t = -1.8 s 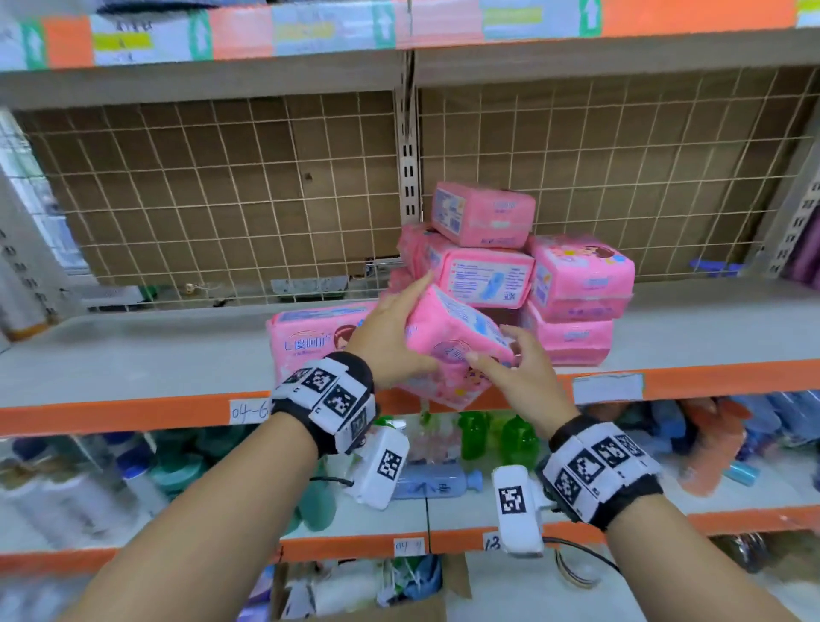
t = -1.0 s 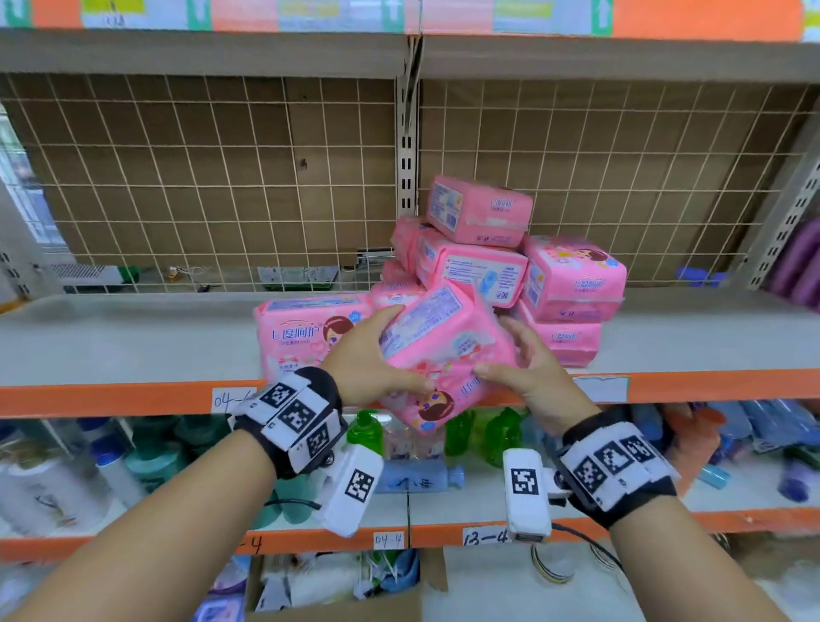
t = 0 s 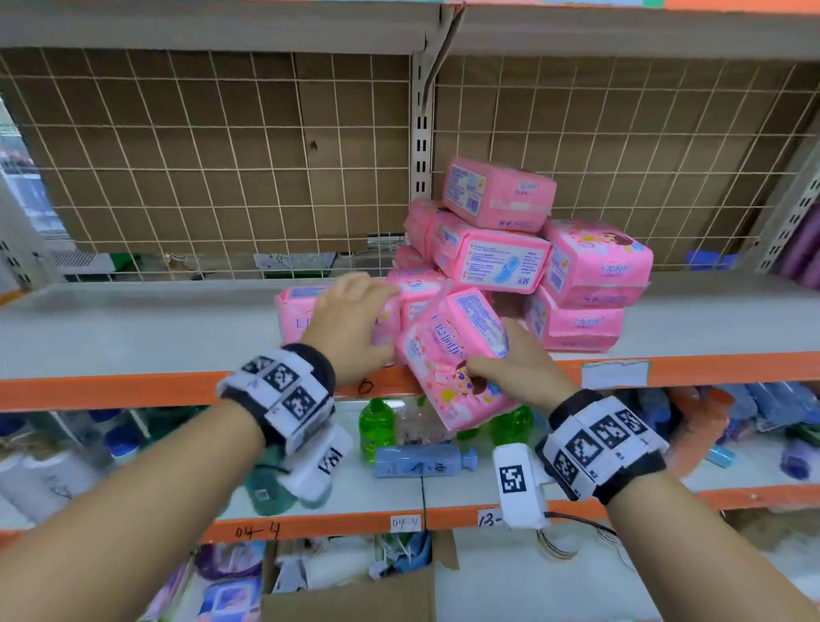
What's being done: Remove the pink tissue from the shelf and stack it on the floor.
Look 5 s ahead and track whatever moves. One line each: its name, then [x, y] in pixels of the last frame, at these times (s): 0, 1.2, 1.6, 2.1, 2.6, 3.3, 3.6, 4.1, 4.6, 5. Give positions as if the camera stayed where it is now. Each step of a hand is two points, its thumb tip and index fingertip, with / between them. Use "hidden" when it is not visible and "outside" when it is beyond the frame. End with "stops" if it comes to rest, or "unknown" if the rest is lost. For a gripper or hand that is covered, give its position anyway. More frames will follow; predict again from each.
pink tissue pack: [459, 357] outside outside outside outside outside stops
pink tissue pack: [327, 321] outside outside outside outside outside stops
left hand: [392, 338]/[398, 280] outside outside outside outside outside outside outside [523, 386]/[503, 346] [578, 336]/[548, 289]
right hand: [461, 368]/[475, 342] outside/[554, 593] outside outside outside outside outside outside [597, 344]/[603, 324] [568, 272]/[624, 236]

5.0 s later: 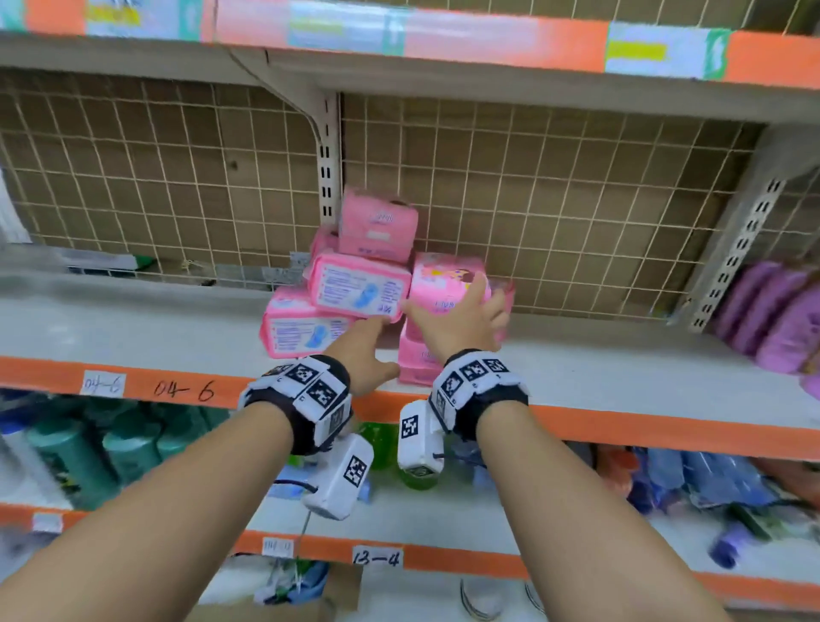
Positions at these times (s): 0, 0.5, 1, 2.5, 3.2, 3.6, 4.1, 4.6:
pink tissue pack: [448, 285] [487, 298] [427, 338] [379, 359] [374, 381] outside outside outside
pink tissue pack: [423, 355] [423, 355] hidden [476, 367] [471, 381] [378, 580] outside outside
left hand: [400, 368]/[391, 318] [416, 347]/[406, 270] [425, 363]/[421, 307] [377, 385]/[370, 306] [369, 422]/[365, 331] outside/[251, 552] outside outside
right hand: [401, 302]/[477, 274] [508, 297]/[528, 290] [502, 289]/[479, 313] [505, 325]/[503, 329] [455, 405]/[491, 350] outside/[408, 558] outside outside

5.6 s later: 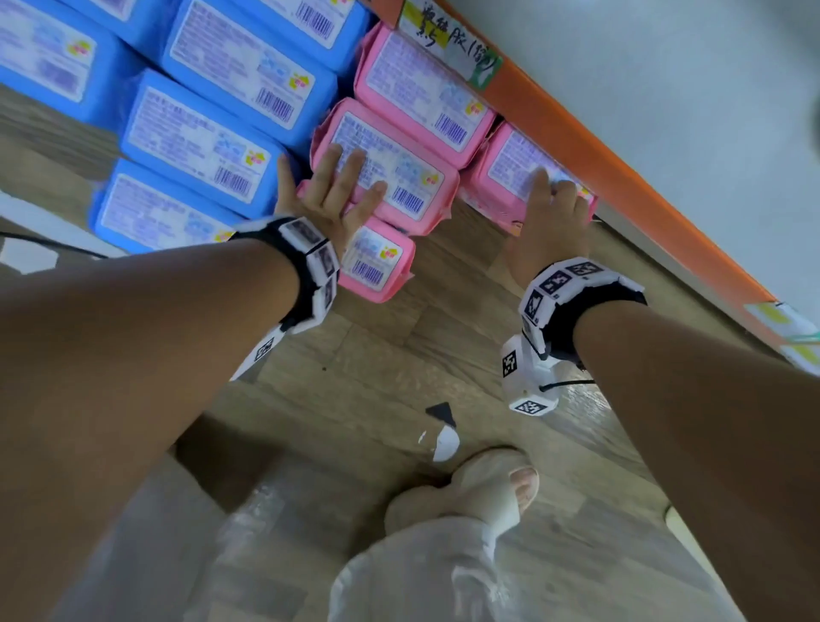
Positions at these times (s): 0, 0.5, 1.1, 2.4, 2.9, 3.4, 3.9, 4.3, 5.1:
pink tissue pack: [363, 254] [339, 244] stops
pink tissue pack: [528, 177] [542, 187] stops
left hand: [345, 272]/[377, 176] [211, 431]/[209, 369] unknown
right hand: [515, 246]/[538, 172] [520, 603]/outside unknown

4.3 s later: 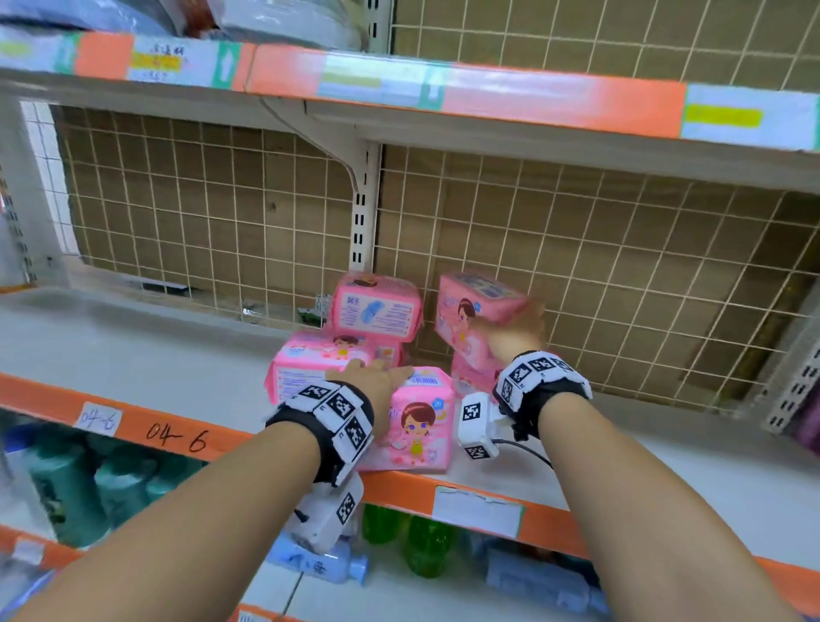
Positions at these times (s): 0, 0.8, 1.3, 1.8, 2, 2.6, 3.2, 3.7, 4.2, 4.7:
pink tissue pack: [410, 418] [410, 420] [411, 426] outside outside outside outside outside outside outside
pink tissue pack: [479, 314] [516, 442] [506, 432] outside outside outside outside outside outside outside
left hand: [376, 430]/[413, 365] [422, 452]/[403, 363] [411, 470]/[409, 373] outside outside outside outside outside outside outside
right hand: [465, 320]/[519, 304] [520, 446]/[560, 410] [489, 446]/[533, 402] outside outside outside outside outside outside outside

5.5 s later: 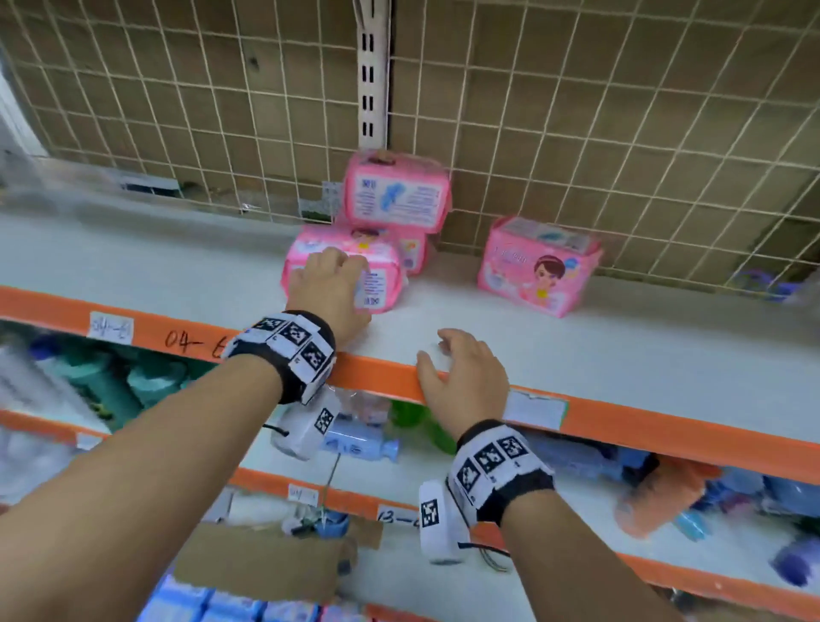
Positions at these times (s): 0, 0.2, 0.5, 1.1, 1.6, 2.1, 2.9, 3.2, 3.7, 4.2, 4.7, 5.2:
pink tissue pack: [343, 267] [361, 272] [366, 278] [404, 301] [440, 301] [447, 298] [421, 279] [441, 292] [474, 313] [436, 292] [380, 429] outside
pink tissue pack: [538, 265] [538, 265] [538, 265] [538, 265] [538, 265] [534, 266] [622, 258] [615, 276] [574, 331] [576, 328] [579, 394] [554, 586]
left hand: [366, 310]/[361, 266] [379, 265]/[353, 231] [389, 279]/[350, 235] [401, 346]/[380, 274] [457, 323]/[444, 245] [451, 321]/[439, 246] [578, 301]/[625, 167] [616, 308]/[605, 206] [512, 320]/[506, 221] [469, 343]/[484, 250] [421, 470]/[463, 364] outside
right hand: [423, 350]/[437, 330] [422, 353]/[433, 340] [418, 350]/[432, 340] [412, 315]/[454, 263] [472, 303]/[489, 275] [531, 272]/[565, 242] [679, 238]/[656, 279] [731, 220]/[717, 232] [577, 346]/[595, 282] [569, 364]/[627, 312] [596, 439]/[647, 386] outside/[584, 578]

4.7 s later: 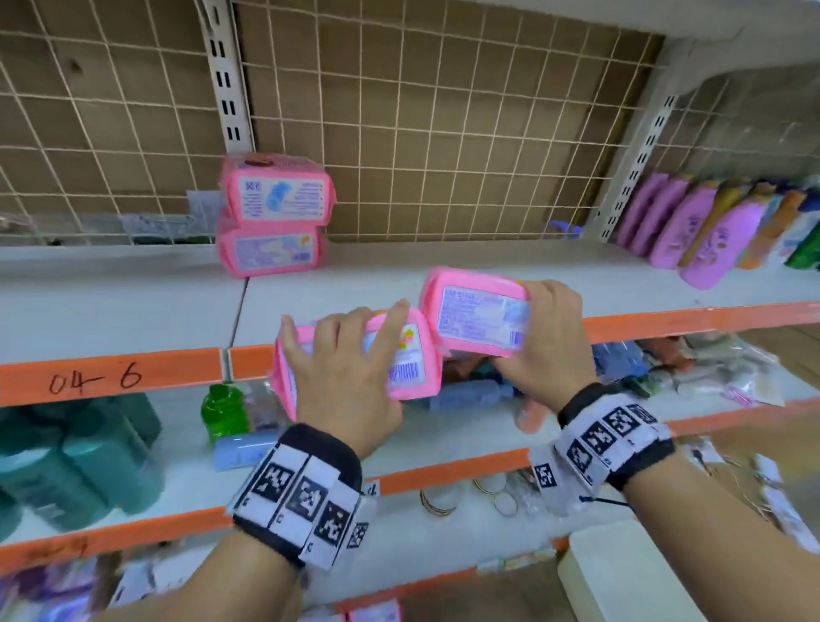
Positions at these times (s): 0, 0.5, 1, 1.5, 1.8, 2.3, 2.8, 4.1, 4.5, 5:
pink tissue pack: [359, 357] [455, 565] outside outside outside outside outside outside hidden hidden
pink tissue pack: [478, 314] [494, 475] [450, 604] [437, 616] [425, 614] [427, 609] [427, 609] [427, 609] hidden hidden
left hand: [379, 411]/[393, 313] [483, 621]/[456, 536] outside outside outside outside/[436, 612] outside/[428, 616] [289, 416]/[287, 398] [292, 240]/[254, 215] [256, 167]/[242, 194]
right hand: [495, 345]/[517, 298] [489, 512]/[509, 468] outside/[474, 586] outside/[449, 592] [441, 621]/[439, 592] outside/[448, 615] outside [329, 381]/[325, 369] [338, 300]/[349, 288] [329, 281]/[344, 279]

